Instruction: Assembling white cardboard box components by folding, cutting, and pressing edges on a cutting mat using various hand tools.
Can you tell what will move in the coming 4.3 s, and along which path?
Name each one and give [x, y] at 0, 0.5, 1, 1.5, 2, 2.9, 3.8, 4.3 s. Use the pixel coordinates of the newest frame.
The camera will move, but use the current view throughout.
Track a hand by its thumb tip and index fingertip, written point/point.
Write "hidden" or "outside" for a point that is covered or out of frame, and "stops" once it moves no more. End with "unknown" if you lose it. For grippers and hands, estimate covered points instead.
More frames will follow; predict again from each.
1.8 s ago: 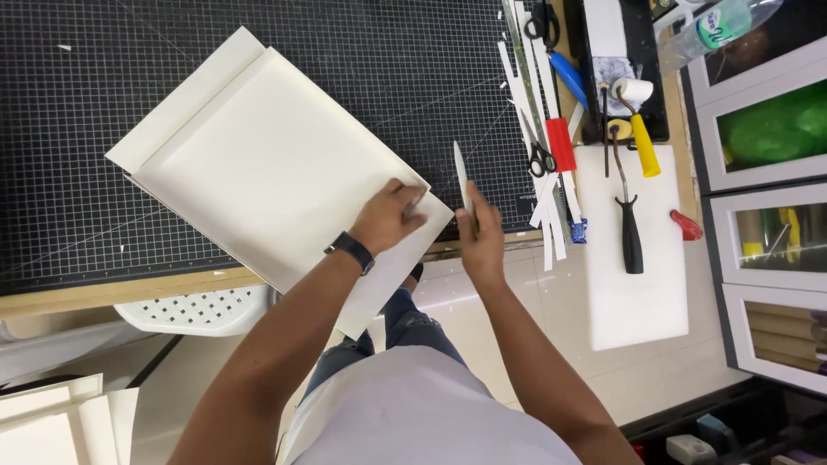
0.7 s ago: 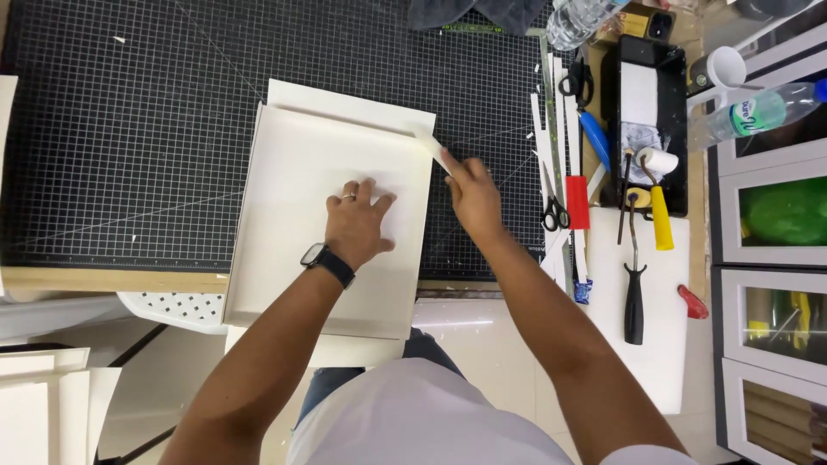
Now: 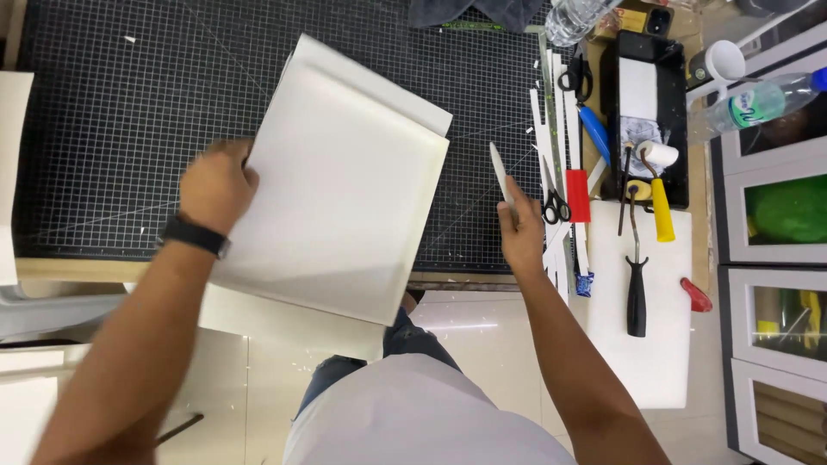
white cardboard box tray: [333, 200] [432, 138] [421, 142] [402, 144] [397, 146] [389, 157] stops
white bone folder: [501, 178] [458, 190] [441, 196] [453, 185] [457, 175] [444, 184] [428, 192] [397, 216]
left hand: [251, 173]/[249, 150] [401, 104]/[450, 69] [377, 175]/[399, 118] [375, 170]/[400, 114] [375, 178]/[404, 124] [379, 176]/[408, 125] [383, 172]/[411, 126] [387, 175]/[413, 127]
right hand: [503, 203]/[509, 178] [462, 215]/[466, 190] [448, 215]/[447, 187] [459, 206]/[460, 172] [461, 195]/[466, 170] [450, 204]/[452, 176] [432, 210]/[435, 187] [406, 237]/[403, 208]

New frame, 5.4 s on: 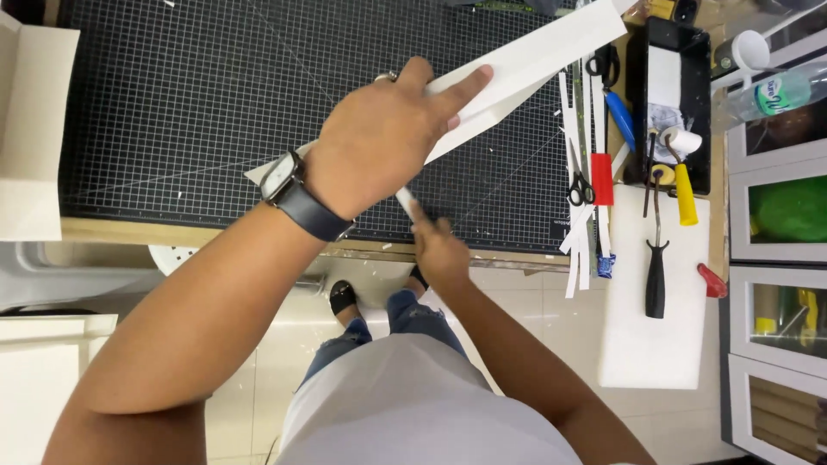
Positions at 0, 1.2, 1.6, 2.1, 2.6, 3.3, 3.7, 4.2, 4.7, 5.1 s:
white cardboard box tray: [459, 101] [446, 117] [452, 120] [456, 128] [462, 129] stops
white bone folder: [410, 207] [433, 182] [368, 221] [374, 216] [360, 219] [369, 214] stops
left hand: [446, 118]/[482, 69] [442, 129]/[467, 81] [445, 133]/[471, 85] [447, 135]/[470, 89] [447, 141]/[473, 94] [444, 140]/[473, 90] stops
right hand: [416, 229]/[414, 201] [435, 205]/[437, 183] [386, 240]/[372, 217] [387, 232]/[372, 210] [389, 248]/[364, 216] [386, 241]/[370, 207] [374, 233]/[368, 204] [373, 239]/[371, 212] [381, 229]/[372, 210] [381, 234]/[373, 203]

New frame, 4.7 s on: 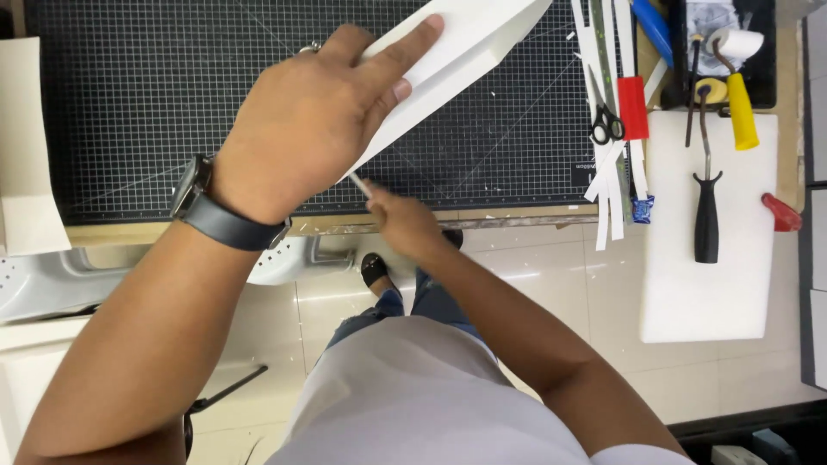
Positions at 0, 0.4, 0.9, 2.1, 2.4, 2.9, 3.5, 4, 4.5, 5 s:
white cardboard box tray: [416, 67] [418, 69] [418, 69] [415, 73] [416, 68] [425, 56] [430, 57] [441, 52] [440, 59] [446, 52]
white bone folder: [363, 187] [363, 189] [371, 186] [391, 162] [433, 133] [480, 104] [493, 89] [443, 123] [458, 118] [493, 92]
right hand: [374, 202]/[365, 182] [376, 207]/[365, 175] [382, 195]/[378, 166] [399, 183]/[396, 148] [446, 147]/[441, 117] [489, 117]/[491, 87] [504, 101]/[501, 75] [458, 142]/[451, 110] [467, 134]/[465, 99] [502, 107]/[500, 78]

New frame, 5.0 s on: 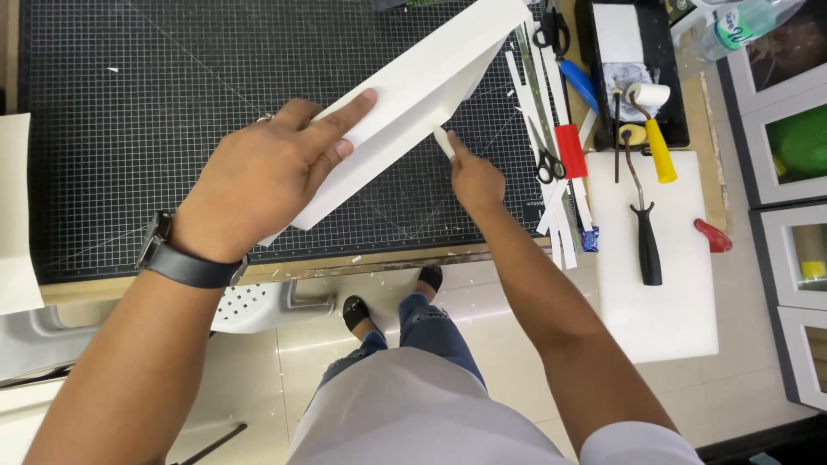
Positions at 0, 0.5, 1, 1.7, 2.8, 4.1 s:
white cardboard box tray: [381, 123] [379, 116] [379, 115] [386, 108] [388, 99] [296, 178]
white bone folder: [446, 145] [437, 144] [431, 153] [412, 176] [450, 130] [408, 120]
left hand: [343, 150]/[365, 92] [342, 147]/[364, 88] [340, 147]/[362, 87] [338, 146]/[363, 88] [335, 142]/[361, 82] [324, 220]/[322, 178]
right hand: [455, 157]/[451, 132] [447, 162]/[445, 138] [441, 171]/[441, 144] [421, 192]/[417, 165] [452, 153]/[457, 128] [411, 126]/[405, 125]

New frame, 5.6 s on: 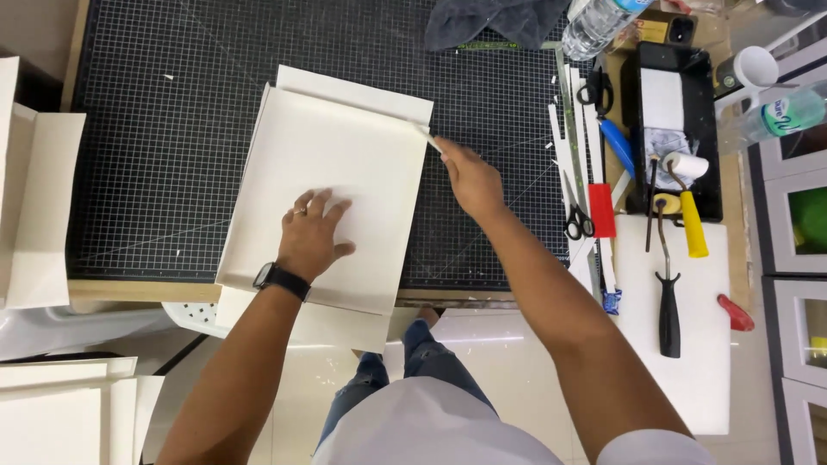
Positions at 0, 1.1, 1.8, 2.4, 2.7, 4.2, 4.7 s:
white cardboard box tray: [328, 204] [349, 228] [374, 229] [405, 193] [399, 183] [400, 184] [399, 166]
white bone folder: [432, 141] [509, 221] [494, 170] [588, 200] [551, 193] [504, 231] [480, 258]
left hand: [353, 246]/[347, 203] [471, 228]/[468, 198] [471, 190]/[478, 173] [476, 163]/[450, 147] [489, 202]/[477, 196] [465, 260]/[455, 256] [464, 237]/[457, 230]
right hand: [443, 157]/[433, 138] [515, 241]/[512, 228] [498, 191]/[496, 173] [577, 225]/[585, 205] [546, 222]/[551, 198] [504, 251]/[503, 231] [494, 271]/[483, 258]

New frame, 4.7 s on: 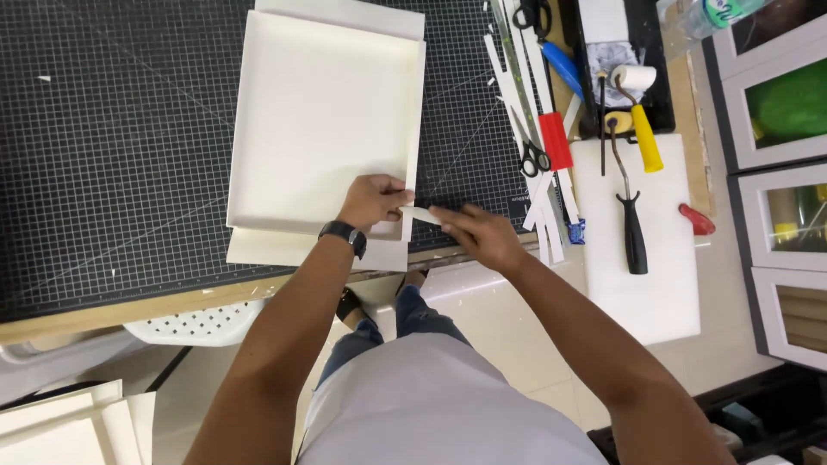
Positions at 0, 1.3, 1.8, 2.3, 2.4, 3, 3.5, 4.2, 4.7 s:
white cardboard box tray: [329, 132] [323, 142] [213, 106] [243, 197] [268, 204] [290, 207] stops
white bone folder: [426, 216] [516, 170] [509, 171] stops
small black-handled scissors: [530, 151] [530, 151] [526, 149] [544, 159] [527, 205] [487, 258] [489, 257] [492, 265] [611, 250]
left hand: [414, 196]/[407, 189] [442, 171]/[430, 171] [280, 112]/[272, 113] [411, 172]/[408, 164] [429, 179]/[425, 171] [457, 187]/[454, 176] [457, 188]/[456, 178] [458, 193]/[459, 184] [463, 203]/[457, 198]
right hand: [448, 225]/[434, 215] [511, 195]/[520, 166] [527, 166]/[539, 159] [538, 175]/[552, 174] [503, 218]/[516, 228] [472, 285]/[467, 287] [476, 280]/[474, 293] [485, 286]/[478, 303] [553, 264]/[552, 252]

